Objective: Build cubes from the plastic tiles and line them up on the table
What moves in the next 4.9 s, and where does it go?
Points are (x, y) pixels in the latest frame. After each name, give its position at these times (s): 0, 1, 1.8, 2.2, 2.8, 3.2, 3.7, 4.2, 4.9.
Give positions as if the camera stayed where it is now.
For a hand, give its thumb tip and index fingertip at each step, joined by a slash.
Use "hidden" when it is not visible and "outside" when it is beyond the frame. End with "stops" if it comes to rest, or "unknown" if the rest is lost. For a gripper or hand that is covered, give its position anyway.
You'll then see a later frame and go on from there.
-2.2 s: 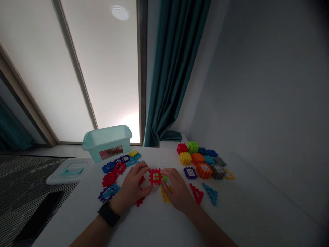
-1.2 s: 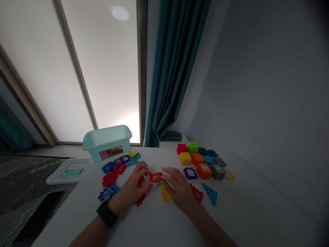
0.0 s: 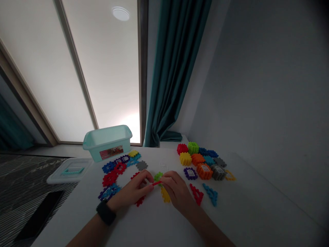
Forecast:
red square window tile: (157, 183) (155, 176) (156, 176) (159, 172) (170, 160) (177, 150) (183, 145) stops
left hand: (154, 185)/(154, 186) (150, 186)/(150, 173) (149, 184)/(151, 171) (152, 180)/(155, 167) (166, 167)/(167, 158) (177, 153)/(176, 149) (182, 148)/(181, 145) stops
right hand: (164, 183)/(160, 185) (161, 186)/(158, 181) (161, 185)/(159, 180) (167, 177)/(163, 173) (198, 168)/(194, 163) (204, 169)/(199, 164) stops

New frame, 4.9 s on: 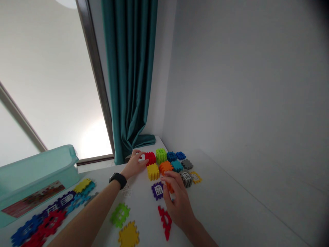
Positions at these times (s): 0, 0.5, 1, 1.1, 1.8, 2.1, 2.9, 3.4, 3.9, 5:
red square window tile: hidden hidden hidden hidden outside outside (71, 242) outside (73, 246) outside
left hand: (148, 161)/(147, 156) (148, 161)/(147, 155) (142, 165)/(143, 160) (141, 169)/(142, 163) (115, 204)/(120, 201) (91, 227)/(99, 222) (76, 237)/(85, 234) outside/(86, 228) (82, 246)/(82, 235) outside/(91, 221)
right hand: (168, 187)/(161, 181) (168, 187)/(161, 181) (166, 187)/(160, 182) (165, 187)/(159, 182) (146, 204)/(138, 203) (132, 219)/(125, 220) (115, 226)/(109, 219) (118, 230)/(109, 222) (120, 230)/(109, 222) (107, 237)/(94, 236)

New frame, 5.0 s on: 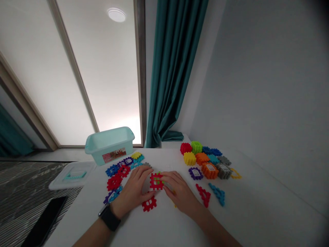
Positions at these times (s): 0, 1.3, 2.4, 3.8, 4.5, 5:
left hand: (152, 191)/(155, 173) (154, 191)/(154, 174) (155, 195)/(157, 180) (149, 190)/(152, 176) (154, 187)/(154, 178) (153, 178)/(149, 186)
right hand: (165, 187)/(158, 182) (167, 187)/(159, 182) (167, 180)/(164, 180) (165, 186)/(160, 184) (167, 184)/(163, 184) (166, 181)/(167, 186)

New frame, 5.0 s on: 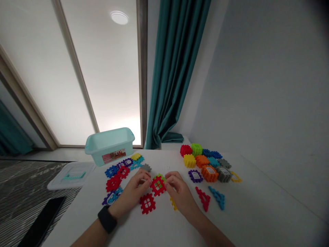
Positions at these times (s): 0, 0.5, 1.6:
left hand: (152, 180)/(149, 187) (152, 180)/(149, 188) (149, 187)/(152, 178)
right hand: (165, 183)/(166, 189) (166, 183)/(165, 187) (165, 191)/(158, 180)

